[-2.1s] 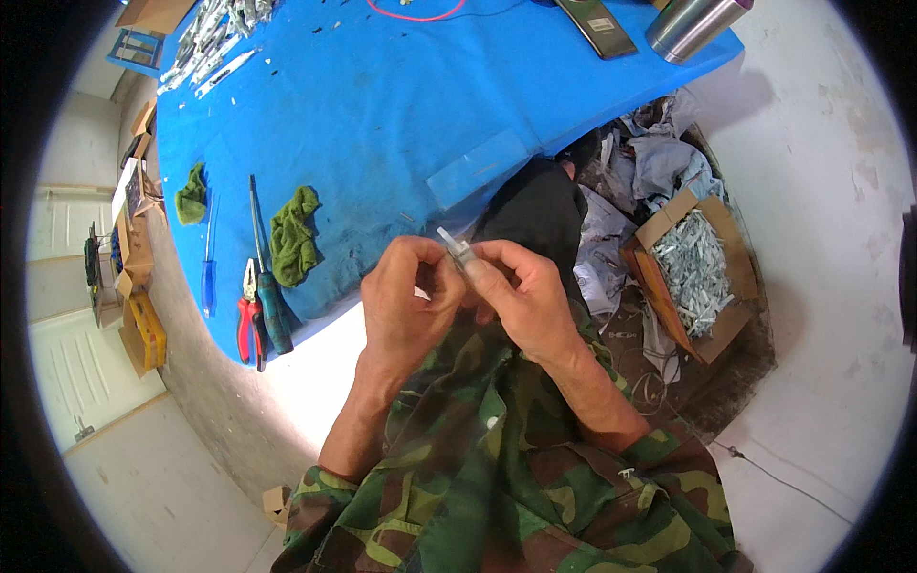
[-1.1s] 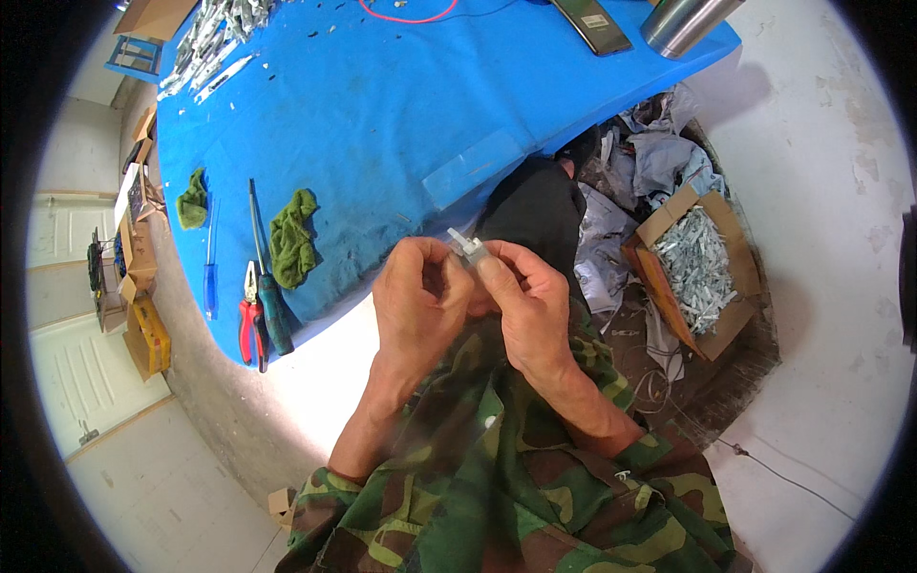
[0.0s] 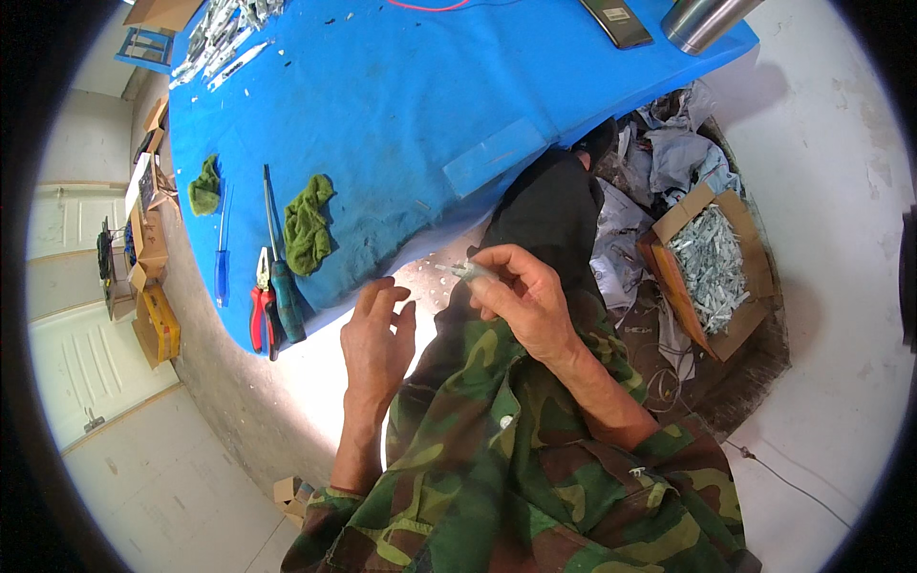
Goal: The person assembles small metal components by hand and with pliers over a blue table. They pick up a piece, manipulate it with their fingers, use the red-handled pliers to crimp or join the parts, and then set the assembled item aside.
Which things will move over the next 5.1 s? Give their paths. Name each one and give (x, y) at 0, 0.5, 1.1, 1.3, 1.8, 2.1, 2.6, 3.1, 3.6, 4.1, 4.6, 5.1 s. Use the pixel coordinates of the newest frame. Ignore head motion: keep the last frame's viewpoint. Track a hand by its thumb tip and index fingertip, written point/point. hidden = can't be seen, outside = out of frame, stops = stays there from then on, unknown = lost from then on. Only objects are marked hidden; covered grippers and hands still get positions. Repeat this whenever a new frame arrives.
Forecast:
small silver metal cylinder component: (474, 272) (470, 284) (462, 294) (461, 298) (462, 300) (460, 302) (460, 305) (462, 307) (460, 307) (461, 301) (478, 285) (478, 288)
small white plastic stem piece: (449, 268) (442, 286) (439, 295) (438, 295) (437, 298) (436, 300) (436, 304) hidden hidden hidden (468, 274) (463, 279)
left hand: (409, 305)/(401, 293) (436, 295)/(423, 279) (432, 298)/(425, 283) (434, 297)/(423, 275) (430, 298)/(420, 276) (426, 298)/(422, 286) (425, 302)/(423, 294) (432, 307)/(426, 298) (430, 306)/(425, 296) (409, 291)/(406, 287) (392, 297)/(386, 288) (438, 293)/(433, 271)
right hand: (476, 281)/(471, 266) (469, 300)/(464, 274) (465, 308)/(463, 282) (463, 314)/(456, 285) (462, 316)/(462, 292) (462, 313)/(462, 295) (462, 316)/(460, 299) (459, 321)/(449, 296) (459, 316)/(448, 299) (466, 297)/(451, 296) (490, 275)/(464, 274) (489, 272)/(464, 282)

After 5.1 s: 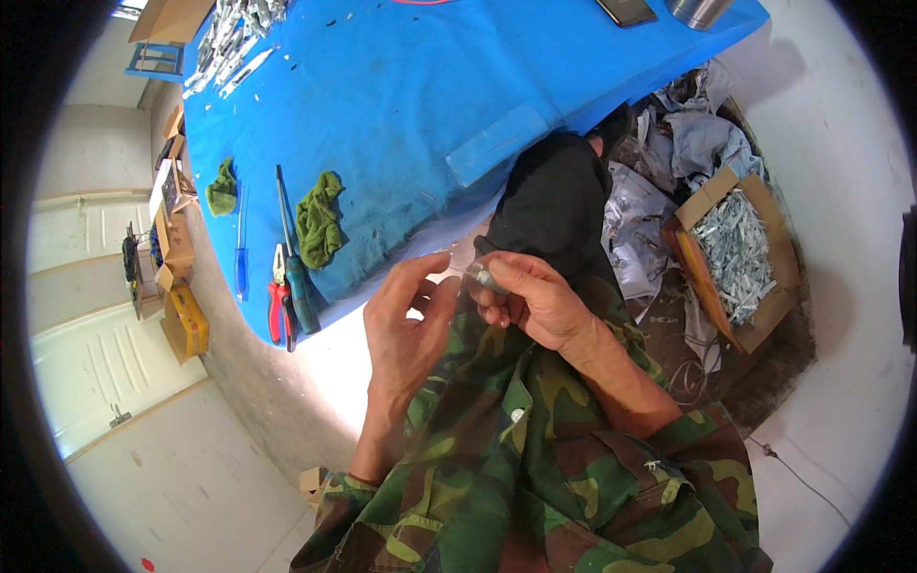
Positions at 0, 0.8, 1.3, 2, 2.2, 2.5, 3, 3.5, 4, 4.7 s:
small silver metal cylinder component: (486, 278) (488, 259) (491, 254) (482, 252) (489, 251) (486, 252) (485, 257) (482, 259) (483, 265) (486, 270)
red-handled pliers: (279, 294) (279, 294) (279, 294) (360, 320) (444, 314) (451, 307) (443, 292) (441, 292) (444, 295) (447, 301)
small white plastic stem piece: (470, 269) (484, 235) (486, 229) (480, 233) (486, 231) (483, 232) (478, 237) (475, 241) (476, 249) (479, 250)
left hand: (445, 283)/(439, 262) (322, 302)/(292, 296) (290, 330)/(263, 310) (345, 341)/(374, 304) (455, 337)/(453, 322) (441, 325)/(433, 292) (415, 317)/(399, 268) (409, 312)/(397, 268) (418, 315)/(409, 277) (418, 320)/(410, 278)
right hand: (496, 261)/(472, 272) (498, 254)/(490, 246) (497, 249)/(486, 244) (490, 253)/(482, 244) (494, 254)/(486, 243) (491, 255)/(485, 246) (486, 261)/(479, 251) (482, 266)/(480, 260) (480, 270)/(481, 267) (479, 279)/(487, 262)

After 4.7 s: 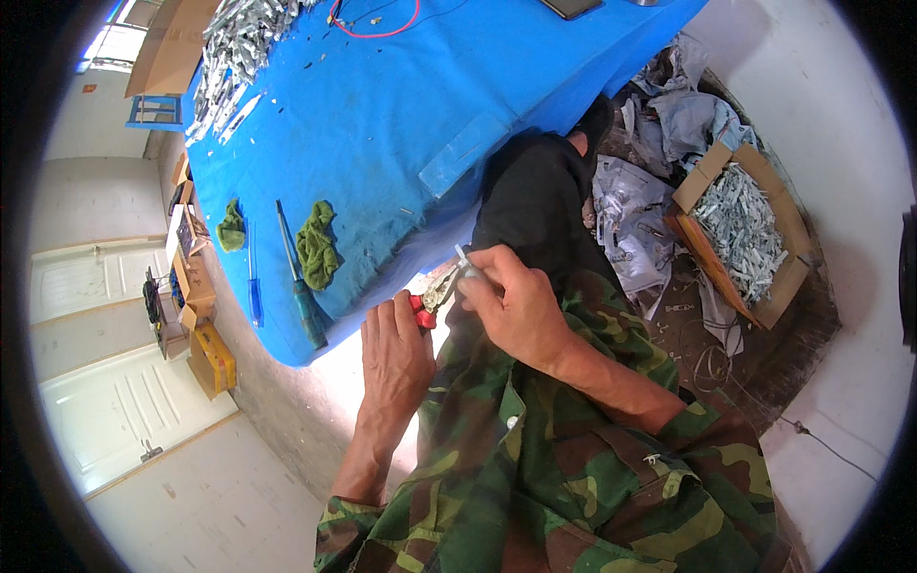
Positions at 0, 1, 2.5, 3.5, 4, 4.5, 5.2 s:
small silver metal cylinder component: (470, 274) (462, 286) (457, 275) (467, 290) (449, 301) (457, 313) (450, 318)
red-handled pliers: (428, 304) (441, 344) (301, 345) (285, 321) stops
small white plastic stem piece: (461, 255) (445, 276) (440, 258) (448, 279) (442, 296) (434, 314) (434, 318)
left hand: (417, 328)/(404, 290) (452, 361)/(456, 359) (310, 354)/(287, 329) (289, 330)/(264, 321) (429, 309)/(425, 298) (421, 317)/(420, 314) (427, 318)/(423, 327)
right hand: (464, 283)/(471, 266) (466, 296)/(447, 264) (463, 272)/(446, 273) (467, 277)/(446, 279) (453, 312)/(447, 288) (458, 326)/(451, 302) (456, 326)/(455, 306)

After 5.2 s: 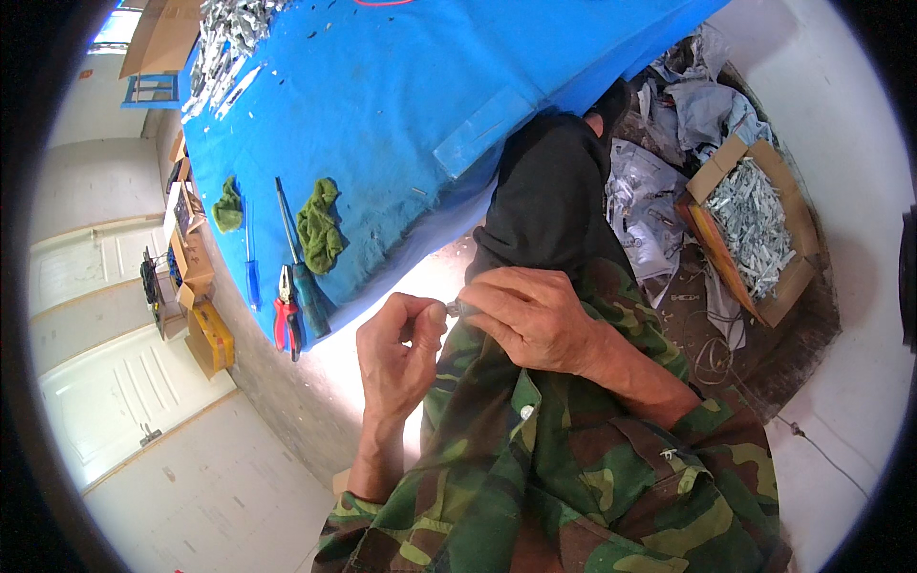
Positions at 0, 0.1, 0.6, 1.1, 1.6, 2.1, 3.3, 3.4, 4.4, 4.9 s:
small silver metal cylinder component: (464, 308) (463, 311) (463, 316) (459, 312) (476, 283) (485, 257) (535, 255) (529, 257) (522, 266) (515, 275)
small white plastic stem piece: (447, 308) (448, 311) (450, 313) (446, 311) (425, 294) (269, 250) hidden hidden hidden hidden
left hand: (439, 307)/(434, 315) (439, 310)/(433, 319) (439, 311)/(436, 324) (435, 310)/(431, 323) (404, 293)/(417, 308) (263, 248)/(270, 240) (515, 270)/(515, 238) (512, 269)/(513, 241) (513, 269)/(510, 270) (507, 274)/(502, 270)
right hand: (472, 317)/(472, 297) (474, 320)/(472, 300) (474, 325)/(468, 305) (473, 321)/(463, 300) (488, 297)/(469, 269) (488, 265)/(475, 248) (512, 268)/(532, 242) (510, 273)/(529, 247) (510, 276)/(518, 243) (507, 284)/(510, 250)

